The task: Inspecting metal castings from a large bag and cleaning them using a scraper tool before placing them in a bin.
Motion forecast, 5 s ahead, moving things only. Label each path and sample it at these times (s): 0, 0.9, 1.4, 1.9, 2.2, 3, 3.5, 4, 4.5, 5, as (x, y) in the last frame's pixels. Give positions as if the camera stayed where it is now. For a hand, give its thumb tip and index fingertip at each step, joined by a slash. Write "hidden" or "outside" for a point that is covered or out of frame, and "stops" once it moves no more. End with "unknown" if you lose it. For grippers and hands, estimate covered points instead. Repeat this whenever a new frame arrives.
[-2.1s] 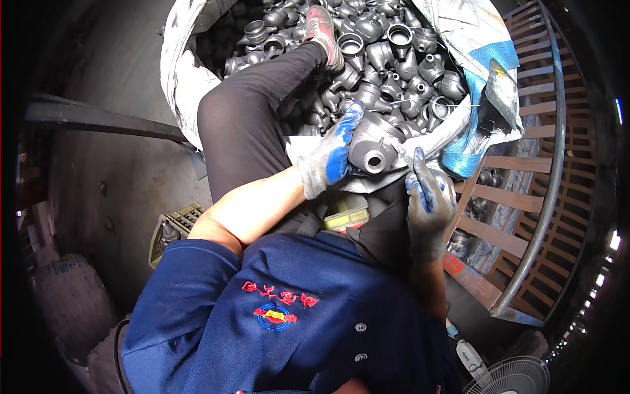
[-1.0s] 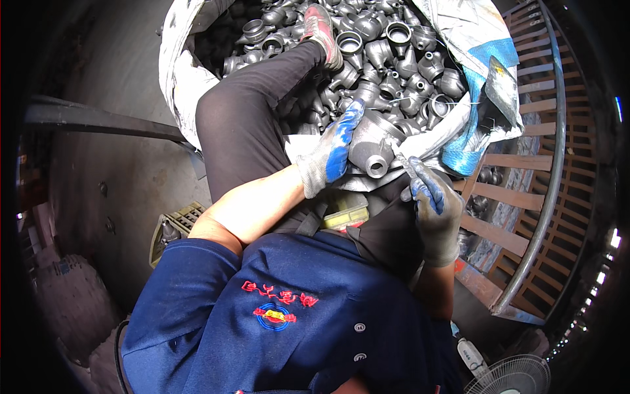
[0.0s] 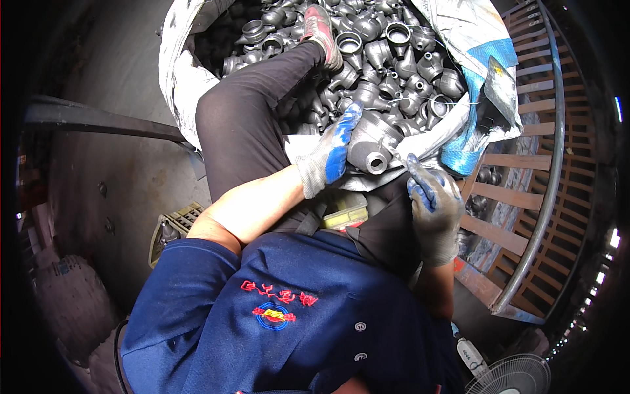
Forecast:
metal scraper tool: (402, 161) (415, 147) (420, 150) (436, 153) (427, 154) (436, 171) (439, 169) (441, 170) (436, 165) (534, 245)
grey metal casting: (373, 144) (376, 158) (377, 162) (377, 155) (376, 151) (392, 140) (389, 144) (391, 145) (384, 148) (386, 160)
left hand: (356, 104)/(380, 115) (369, 120)/(388, 122) (374, 130)/(383, 119) (368, 116)/(396, 123) (363, 109)/(387, 120) (368, 112)/(378, 105) (366, 111)/(375, 102) (370, 114)/(375, 106) (368, 107)/(369, 111) (362, 102)/(374, 112)
right hand: (422, 188)/(419, 167) (394, 167)/(396, 150) (396, 169)/(397, 154) (413, 164)/(413, 147) (402, 162)/(418, 139) (412, 178)/(415, 160) (421, 174)/(414, 161) (431, 169)/(418, 167) (425, 169)/(407, 167) (436, 184)/(429, 171)

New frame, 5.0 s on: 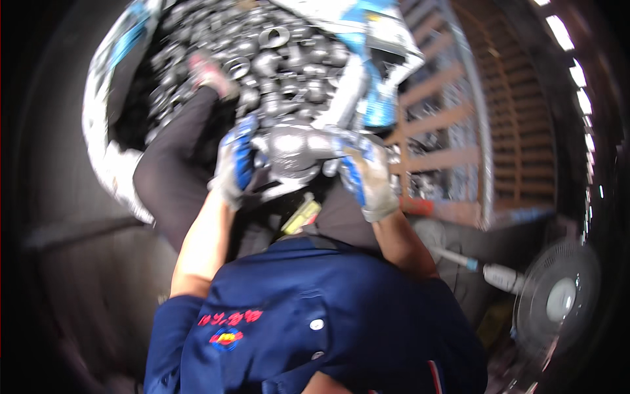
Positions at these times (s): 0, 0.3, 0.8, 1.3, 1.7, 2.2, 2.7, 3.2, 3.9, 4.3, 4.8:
metal scraper tool: (481, 147) (563, 171) (544, 155) (529, 143) (529, 144) (520, 133) (448, 114) (353, 103) (343, 108) (344, 112) (346, 113)
grey metal casting: (295, 151) (477, 144) hidden hidden hidden hidden hidden hidden hidden hidden hidden
grey metal casting: (277, 102) (277, 102) (277, 102) (276, 96) (275, 92) (282, 100) (271, 107) (281, 108) (277, 111) (281, 120) (280, 130)
left hand: (256, 113)/(271, 116) (248, 110)/(264, 112) (267, 79)/(271, 81) (285, 110)/(279, 92) (284, 104)/(281, 96) (271, 98)/(275, 98) (270, 124)/(269, 110) (227, 102)/(230, 93) (239, 106)/(249, 100) (248, 107)/(256, 110) (247, 105)/(256, 114)
right hand: (346, 146)/(336, 139) (537, 167)/(526, 146) (497, 163)/(497, 163) (512, 144)/(510, 133) (510, 144)/(508, 134) (501, 133)/(500, 122) (308, 140)/(316, 107) (324, 110)/(322, 104) (329, 116)/(321, 115) (335, 119)/(325, 126) (330, 125)/(326, 121)

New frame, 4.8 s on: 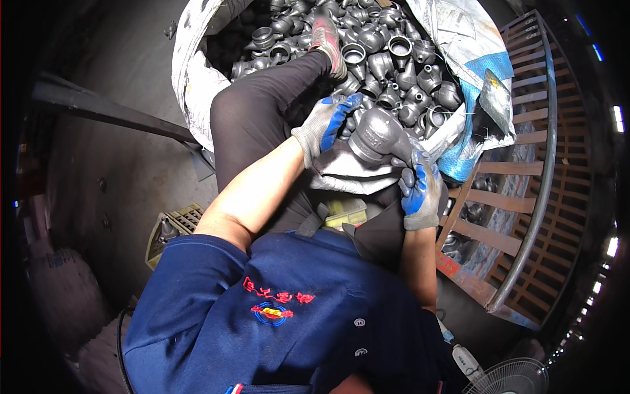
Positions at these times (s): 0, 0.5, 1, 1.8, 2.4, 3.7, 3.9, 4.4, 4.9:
metal scraper tool: (438, 154) (439, 162) (475, 159) (536, 220) (554, 244) (435, 153) (436, 155) (431, 158) (417, 160)
grey metal casting: (378, 136) (376, 135) (394, 135) (537, 247) hidden hidden hidden hidden hidden
grey metal casting: hidden hidden hidden (406, 140) (410, 130) (383, 131) (386, 132) (383, 130) (379, 133)
left hand: (360, 97)/(363, 109) (362, 98)/(370, 111) (374, 122)/(387, 137) (394, 134)/(392, 122) (401, 121)/(404, 116) (356, 99)/(372, 105) (358, 103)/(375, 109) (357, 102)/(373, 104) (374, 130)/(385, 117)
right hand: (420, 156)/(417, 150) (416, 162)/(422, 145) (434, 151)/(441, 147) (543, 254)/(539, 257) (545, 248)/(544, 241) (417, 154)/(414, 148) (424, 157)/(416, 148) (408, 162)/(412, 147) (393, 163)/(405, 141)

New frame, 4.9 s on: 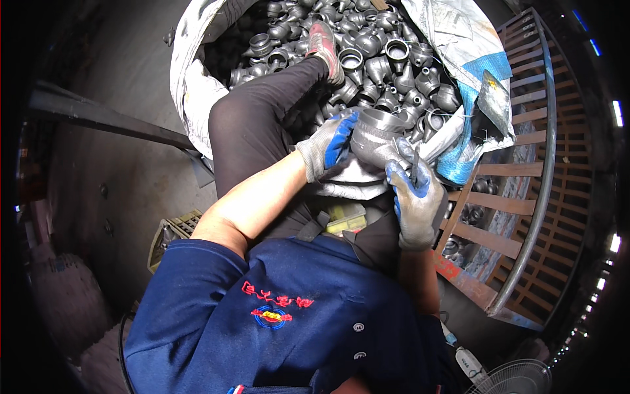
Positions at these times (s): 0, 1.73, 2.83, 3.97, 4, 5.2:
metal scraper tool: (415, 165) (427, 168) (407, 164) (403, 180) (402, 180) (401, 172)
grey metal casting: (377, 140) (379, 126) (380, 170) stops
left hand: (371, 136)/(382, 123) (375, 153)/(384, 142) (354, 167)/(369, 159) (363, 170)/(374, 161) stops
right hand: (391, 170)/(403, 147) (407, 182)/(418, 159) (426, 189)/(424, 165) (427, 195)/(425, 176) (427, 195)/(424, 176) (424, 196)/(418, 171)

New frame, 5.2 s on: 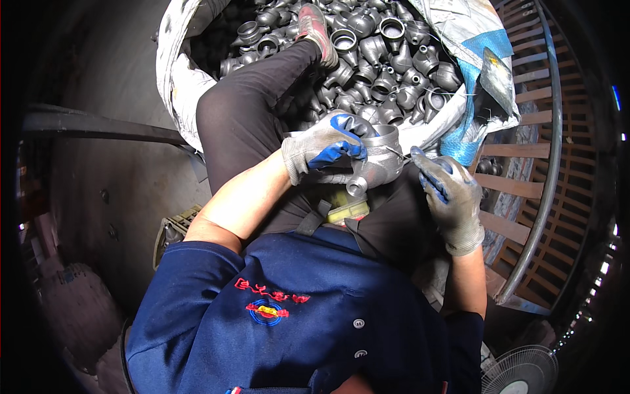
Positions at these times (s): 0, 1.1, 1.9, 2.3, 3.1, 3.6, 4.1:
right hand: (427, 181)/(420, 155) (423, 180)/(413, 160) (420, 180)/(415, 157) (420, 175)/(416, 155) (421, 176)/(417, 154) (435, 164)/(421, 148) (432, 172)/(428, 148)

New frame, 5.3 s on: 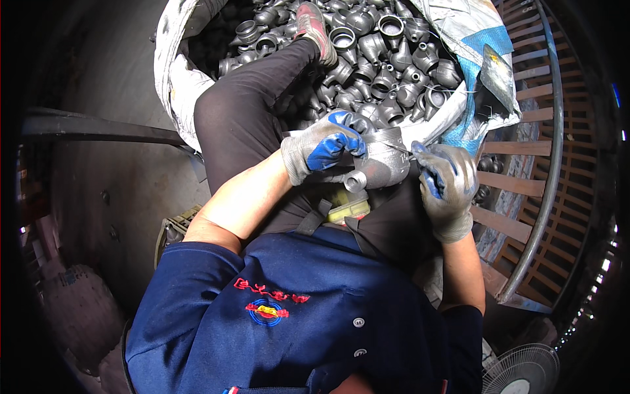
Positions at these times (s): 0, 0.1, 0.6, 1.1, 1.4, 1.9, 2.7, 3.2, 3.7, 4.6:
metal scraper tool: (402, 150) (399, 153) (405, 160) (401, 150) (405, 149) (403, 149) (407, 175) (407, 175) (480, 175) (548, 174)
grey metal casting: (382, 161) (382, 161) (382, 161) (380, 159) (381, 156) (382, 150) (391, 149) (400, 166) (400, 148) (474, 164)
left hand: (359, 149)/(373, 141) (358, 147)/(372, 138) (359, 152)/(372, 144) (362, 155)/(375, 143) (364, 153)/(374, 144) (364, 151)/(373, 143) (382, 163)/(382, 115) (383, 183)/(412, 142) (373, 115)/(387, 122) (376, 119)/(387, 123)
right hand: (428, 173)/(427, 157) (428, 176)/(425, 161) (431, 176)/(428, 161) (427, 170)/(422, 151) (428, 171)/(426, 150) (421, 172)/(420, 153) (402, 175)/(421, 154) (406, 185)/(424, 166) (430, 170)/(442, 150) (527, 176)/(520, 163)

